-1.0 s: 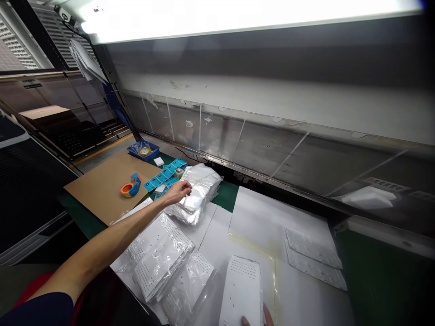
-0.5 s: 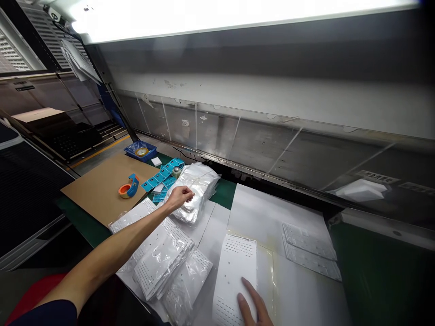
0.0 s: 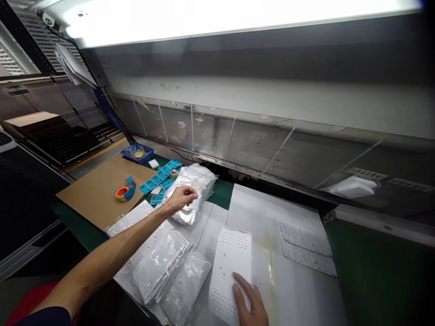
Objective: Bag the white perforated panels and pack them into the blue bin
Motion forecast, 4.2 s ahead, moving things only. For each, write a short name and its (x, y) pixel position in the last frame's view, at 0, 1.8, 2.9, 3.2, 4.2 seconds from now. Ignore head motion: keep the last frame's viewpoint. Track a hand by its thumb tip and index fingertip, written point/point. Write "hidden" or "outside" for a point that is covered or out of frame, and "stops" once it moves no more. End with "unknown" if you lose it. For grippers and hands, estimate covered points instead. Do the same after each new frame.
white perforated panel: hidden (221, 323) outside outside outside
clear plastic bag: (194, 188) (230, 245) (244, 268) (247, 264) (236, 259)
left hand: (201, 197)/(198, 198) (214, 266)/(220, 262) (217, 279)/(224, 280) (221, 288)/(224, 279) (209, 281)/(211, 280)

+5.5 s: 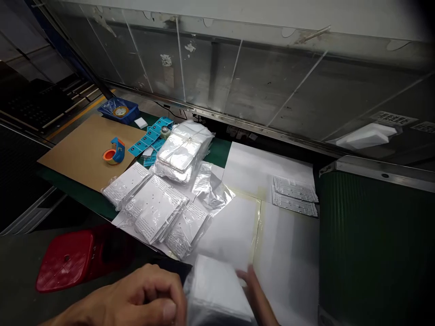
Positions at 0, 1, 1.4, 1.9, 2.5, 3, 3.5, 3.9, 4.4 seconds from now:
white perforated panel: (216, 292) (190, 225) stops
clear plastic bag: (214, 288) (190, 226) stops
loose bunch of clear plastic bags: (211, 190) (212, 189) (216, 191) (229, 176) (224, 169) (222, 169) (222, 170) (221, 170) (225, 169)
left hand: (181, 307)/outside (200, 187)/(203, 176) (205, 180)/(206, 178) (204, 178)/(201, 180) (201, 179)/(202, 179) (201, 178)/(202, 181) (202, 178)/(202, 181) (202, 176)/(201, 181) (201, 178)/(196, 176)

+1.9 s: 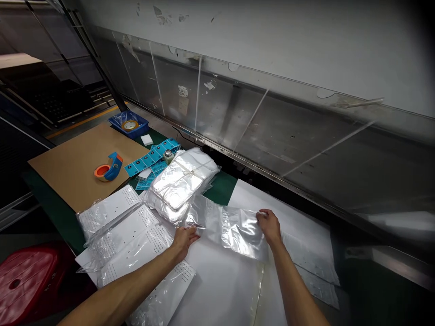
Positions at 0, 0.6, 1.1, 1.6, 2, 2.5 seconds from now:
loose bunch of clear plastic bags: (228, 226) (222, 217) (220, 218) (219, 219) (219, 220) (224, 222)
left hand: (197, 226)/(194, 228) (194, 227)/(195, 226) (194, 226)/(195, 228) (195, 226)/(194, 228) (195, 224)/(193, 229) (194, 227)/(189, 220)
right hand: (256, 209)/(259, 208) (195, 227)/(196, 232) (196, 227)/(195, 231) (198, 227)/(196, 232) (198, 229)/(197, 232) (207, 231)/(204, 232)

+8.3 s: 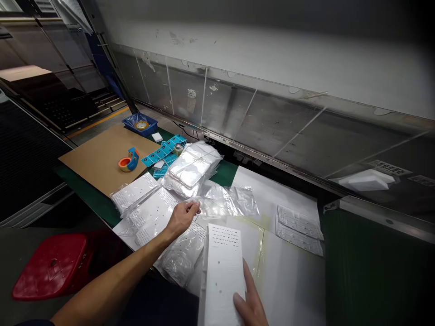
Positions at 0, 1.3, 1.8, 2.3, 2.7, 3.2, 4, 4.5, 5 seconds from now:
clear plastic bag: (221, 204) (236, 222) (233, 252) (239, 270) (264, 264) (329, 265) (202, 250) (186, 247) (184, 251)
white perforated panel: (224, 275) (204, 283) (206, 307) (220, 320) (267, 266) (290, 255) (202, 250) (186, 247) (184, 251)
left hand: (201, 203)/(202, 214) (207, 239)/(228, 263) (203, 259)/(204, 242) (218, 267)/(224, 271) (247, 235)/(249, 229) (291, 225)/(324, 248) (195, 226)/(196, 221) (179, 263)/(178, 249) (198, 231)/(198, 229)
right hand: (241, 286)/(241, 259) (239, 268)/(238, 258) (235, 307)/(228, 316) outside (309, 313)/outside outside/(362, 275) (230, 267)/(222, 260) (191, 256)/(205, 241) (193, 270)/(195, 249)

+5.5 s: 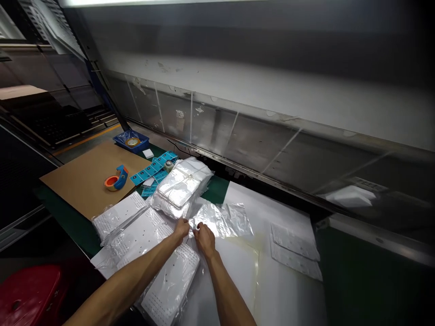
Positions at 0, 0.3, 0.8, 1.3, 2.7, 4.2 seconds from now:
clear plastic bag: (219, 220) (218, 218) (216, 219) (215, 217) (221, 216) (234, 272)
left hand: (193, 220)/(192, 220) (191, 219)/(190, 220) (193, 221)/(193, 223) (193, 220)/(193, 221) (193, 219)/(192, 221) (200, 271)/(207, 281)
right hand: (196, 230)/(199, 227) (193, 230)/(195, 227) (195, 227)/(197, 225) (193, 225)/(194, 223) (253, 192)/(253, 194) (208, 291)/(209, 303)

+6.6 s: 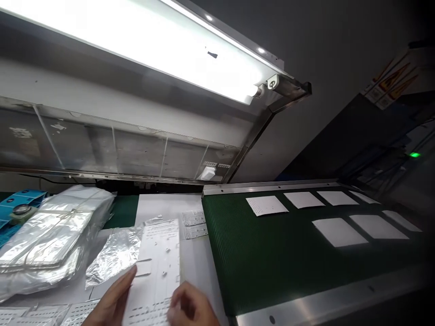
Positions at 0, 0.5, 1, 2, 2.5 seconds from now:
clear plastic bag: hidden hidden hidden (86, 287) (80, 320)
white perforated panel: (155, 273) (108, 293) outside (119, 320) outside
white perforated panel: hidden hidden (139, 320) (143, 297) (133, 322)
left hand: (135, 265)/(147, 261) (90, 283)/(104, 273) (80, 301)/(99, 307) (48, 314)/(60, 290) (65, 313)/(87, 289)

